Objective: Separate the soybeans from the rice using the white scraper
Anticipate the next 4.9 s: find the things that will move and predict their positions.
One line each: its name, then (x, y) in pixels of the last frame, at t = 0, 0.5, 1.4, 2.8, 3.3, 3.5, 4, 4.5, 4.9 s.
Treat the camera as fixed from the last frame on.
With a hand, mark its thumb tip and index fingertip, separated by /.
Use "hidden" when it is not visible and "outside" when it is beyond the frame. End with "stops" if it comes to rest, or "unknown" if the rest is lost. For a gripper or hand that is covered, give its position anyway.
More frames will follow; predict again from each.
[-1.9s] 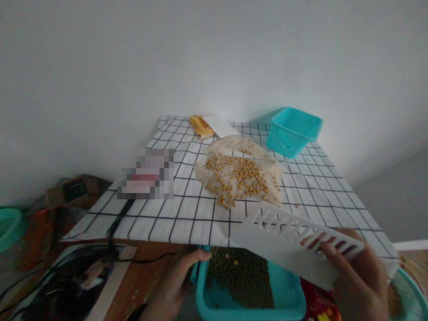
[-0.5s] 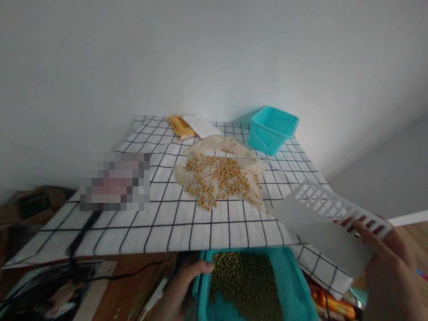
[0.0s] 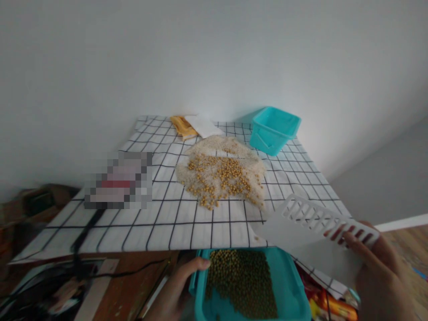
white slotted plastic scraper: (317, 237) (312, 207) (275, 199) (297, 216) (300, 218) (299, 220) (282, 227) (282, 211) (273, 204)
teal tub with green beans: (250, 286) (246, 285) (237, 281) stops
left hand: (201, 292)/(203, 268) (192, 282)/(195, 266) (190, 259)/(195, 261) (186, 282)/(191, 263) (187, 274)/(196, 260) (189, 278)/(194, 262) (191, 263)/(196, 259) unknown
right hand: (340, 232)/(343, 227) (334, 209)/(337, 211) (294, 195)/(295, 196) (318, 216)/(322, 218) (319, 219)/(324, 221) (319, 223)/(321, 222) (306, 220)/(308, 222) (300, 207)/(306, 207) (292, 201)/(296, 201)

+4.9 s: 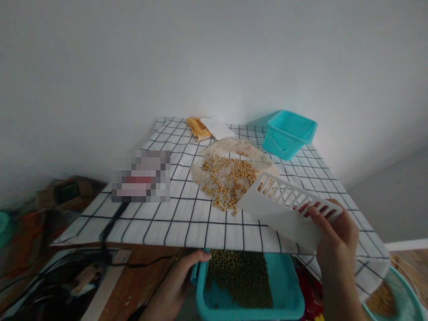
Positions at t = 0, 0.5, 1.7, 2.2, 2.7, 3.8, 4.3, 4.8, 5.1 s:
white slotted plastic scraper: (288, 210) (291, 207) (274, 212) (291, 227) (284, 195) (293, 215) (282, 214) (275, 222) (277, 233)
teal tub with green beans: (248, 285) (246, 284) (240, 281) (242, 282) (244, 285) hidden (245, 286) stops
left hand: (203, 260)/(206, 259) (200, 264)/(205, 256) (194, 268)/(198, 257) (194, 270)/(200, 258) (200, 259)/(206, 257) unknown
right hand: (308, 208)/(312, 208) (312, 207)/(317, 211) (295, 209)/(296, 211) (316, 223)/(316, 220) (305, 199)/(308, 200) (315, 218)/(317, 218) (301, 214)/(303, 215) (297, 219)/(297, 218) (302, 227)/(297, 227)

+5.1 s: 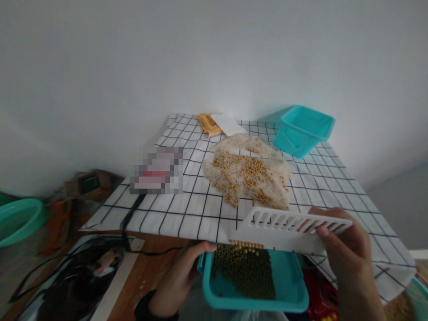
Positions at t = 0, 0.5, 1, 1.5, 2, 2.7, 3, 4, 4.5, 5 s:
white slotted plastic scraper: (290, 231) (289, 212) (306, 190) (303, 199) (323, 219) (309, 222) (311, 227) (308, 211) stops
left hand: (207, 270)/(212, 251) (209, 260)/(213, 253) (209, 251)/(213, 248) (203, 268)/(208, 252) (209, 268)/(210, 253) (211, 257)/(215, 254) (210, 267)/(211, 257) (210, 257)/(214, 257) unknown
right hand: (317, 226)/(312, 227) (308, 210)/(310, 211) (328, 195)/(329, 200) (326, 203)/(329, 206) (349, 225)/(351, 229) (334, 225)/(335, 228) (335, 228)/(337, 229) (328, 210)/(335, 211) stops

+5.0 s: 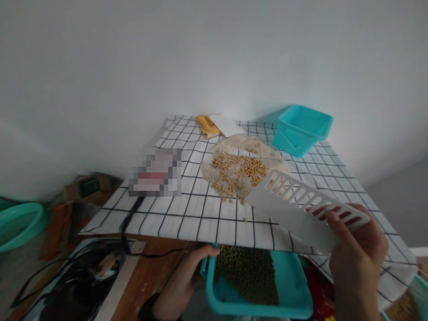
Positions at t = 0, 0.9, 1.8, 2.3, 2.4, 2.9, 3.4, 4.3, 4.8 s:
white slotted plastic scraper: (305, 210) (292, 211) (287, 211) (290, 192) (290, 192) (310, 194) (307, 210) (309, 212) (297, 170)
left hand: (211, 262)/(216, 256) (216, 268)/(215, 255) (209, 251)/(212, 254) (209, 256)/(213, 252) (210, 264)/(212, 253) (211, 250)/(215, 253) (209, 253)/(215, 251) (207, 269)/(212, 254) (209, 250)/(217, 253)
right hand: (324, 211)/(331, 211) (312, 209)/(316, 210) (306, 211)/(308, 212) (304, 197)/(308, 198) (306, 197)/(309, 197) (331, 201)/(335, 205) (330, 213)/(335, 216) (334, 213)/(336, 214) (315, 172)/(317, 174)

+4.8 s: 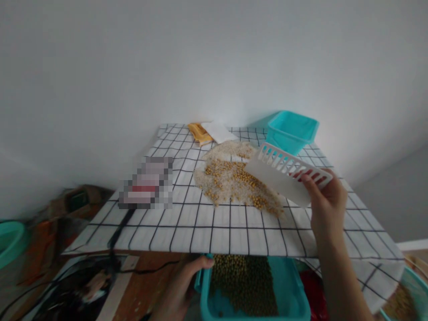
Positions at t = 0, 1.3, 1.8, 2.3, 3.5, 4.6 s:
white slotted plastic scraper: (286, 174) (307, 215) (311, 225) (310, 221) (303, 223) (297, 225)
left hand: (205, 261)/(213, 263) (205, 282)/(208, 264) (206, 267)/(213, 265) (208, 282)/(211, 267) (206, 287)/(212, 266) (204, 289)/(210, 267)
right hand: (303, 175)/(305, 177) (330, 218)/(329, 220) (334, 224)/(340, 221) (333, 223)/(335, 224) (323, 223)/(326, 221) (316, 224)/(318, 221)

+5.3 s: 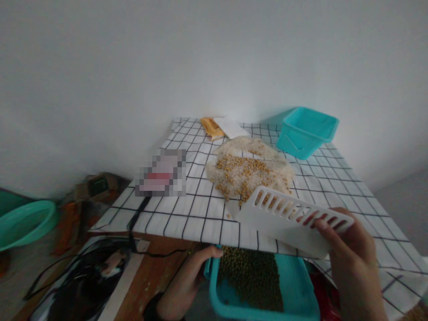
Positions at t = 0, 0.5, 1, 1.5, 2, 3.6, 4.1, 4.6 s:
white slotted plastic scraper: (293, 221) (274, 211) (274, 223) (296, 198) (310, 197) (346, 236) (344, 239) (328, 233)
teal tub with green beans: (262, 286) (250, 279) (251, 281) (253, 279) (260, 283) (265, 288) stops
left hand: (215, 257)/(221, 257) (204, 258)/(208, 250) (207, 271)/(213, 250) (206, 263)/(211, 250) (214, 267)/(217, 257) (220, 252)/(224, 255) (218, 263)/(224, 257) (216, 267)/(220, 257)
right hand: (314, 220)/(316, 221) (292, 209)/(296, 212) (297, 219)/(293, 221) (315, 200)/(321, 201) (333, 202)/(336, 202) (376, 245)/(376, 240) (372, 248)/(369, 240) (351, 239)/(352, 235)

